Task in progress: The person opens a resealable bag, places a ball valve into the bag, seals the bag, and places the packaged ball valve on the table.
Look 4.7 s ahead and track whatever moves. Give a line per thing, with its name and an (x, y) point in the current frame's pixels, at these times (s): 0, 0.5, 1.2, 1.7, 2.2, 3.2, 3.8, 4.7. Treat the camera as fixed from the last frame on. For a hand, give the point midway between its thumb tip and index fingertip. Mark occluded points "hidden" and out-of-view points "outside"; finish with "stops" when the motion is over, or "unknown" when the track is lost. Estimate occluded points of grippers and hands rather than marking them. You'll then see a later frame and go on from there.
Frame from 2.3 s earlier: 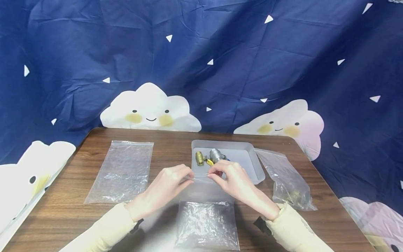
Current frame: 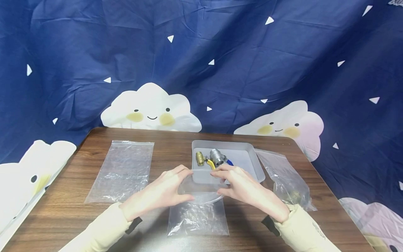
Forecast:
right hand: (219, 182) (218, 183) (228, 158) (231, 153) (229, 155) (229, 158) (229, 158) (230, 153)

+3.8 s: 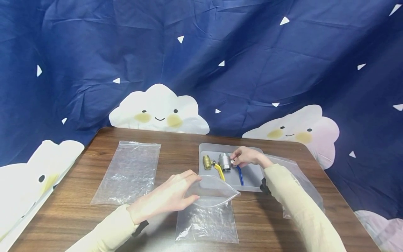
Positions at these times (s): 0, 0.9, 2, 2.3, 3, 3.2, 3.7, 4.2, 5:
silver ball valve with blue handle: (227, 162) (228, 159) (226, 149) (226, 146) (217, 162) (216, 167) (214, 178) (212, 187) (208, 192)
right hand: (237, 163) (239, 158) (238, 147) (238, 145) (231, 159) (229, 164) (227, 174) (224, 181) (221, 184)

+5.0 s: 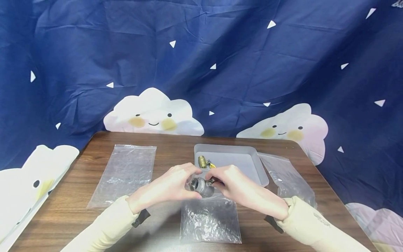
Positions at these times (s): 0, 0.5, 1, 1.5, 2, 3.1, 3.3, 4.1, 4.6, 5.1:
clear resealable plastic bag: (209, 209) (210, 209) (212, 211) (210, 215) (208, 213) (211, 212) (211, 211) (210, 213) (210, 207) (209, 194)
silver ball valve with blue handle: (202, 186) (202, 189) (201, 192) (202, 194) hidden (206, 206) (205, 206) (203, 207) (201, 212) (201, 214)
left hand: (206, 184) (206, 186) (206, 186) (206, 186) (205, 191) (204, 189) (202, 186) (193, 186) (189, 179) (188, 167)
right hand: (215, 181) (214, 184) (211, 188) (208, 195) (210, 195) (232, 198) (236, 203) (243, 188) (244, 182) (247, 172)

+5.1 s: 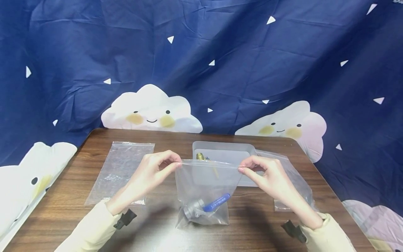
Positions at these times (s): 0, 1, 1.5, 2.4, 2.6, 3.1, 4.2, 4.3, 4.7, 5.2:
clear resealable plastic bag: (206, 191) (205, 183) (205, 181) (205, 182) (206, 182) (205, 183) (205, 185) stops
silver ball valve with blue handle: (198, 211) (197, 204) stops
left hand: (185, 164) (182, 158) (183, 156) (190, 158) (194, 159) (195, 160) (202, 161) (203, 161) (207, 162) (211, 162)
right hand: (245, 169) (247, 162) (244, 159) (235, 162) (234, 162) (230, 162) (221, 163) (222, 163) (221, 163) (218, 163)

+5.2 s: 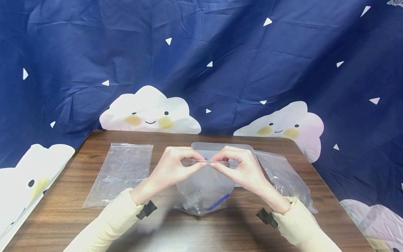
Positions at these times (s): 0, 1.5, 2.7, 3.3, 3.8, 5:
clear resealable plastic bag: (205, 187) (206, 185) (206, 186) (206, 186) (203, 186) (184, 183)
silver ball valve with blue handle: (196, 203) (197, 203) (195, 204) (194, 203) (190, 204) (176, 215)
left hand: (209, 163) (191, 159) (191, 158) (190, 158) (185, 158) (165, 145)
right hand: (216, 163) (244, 166) (242, 178) (226, 195) (223, 197) (207, 194)

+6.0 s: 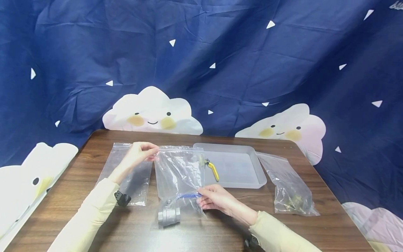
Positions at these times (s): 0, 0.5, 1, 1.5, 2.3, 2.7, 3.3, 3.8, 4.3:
clear resealable plastic bag: (179, 185) (178, 184) (173, 184) (170, 182) (170, 182) (167, 178) (165, 173) (165, 170) (165, 170)
silver ball valve with blue handle: (171, 215) (170, 213) (165, 212) (161, 207) (160, 204) (156, 200) (152, 193) (152, 189) (152, 189)
left hand: (163, 150) (162, 151) (158, 150) (155, 148) (128, 152) (117, 155) (115, 155) (116, 152) (115, 148)
right hand: (201, 194) (197, 193) (193, 191) (190, 186) (189, 183) (186, 181) (182, 176) stops

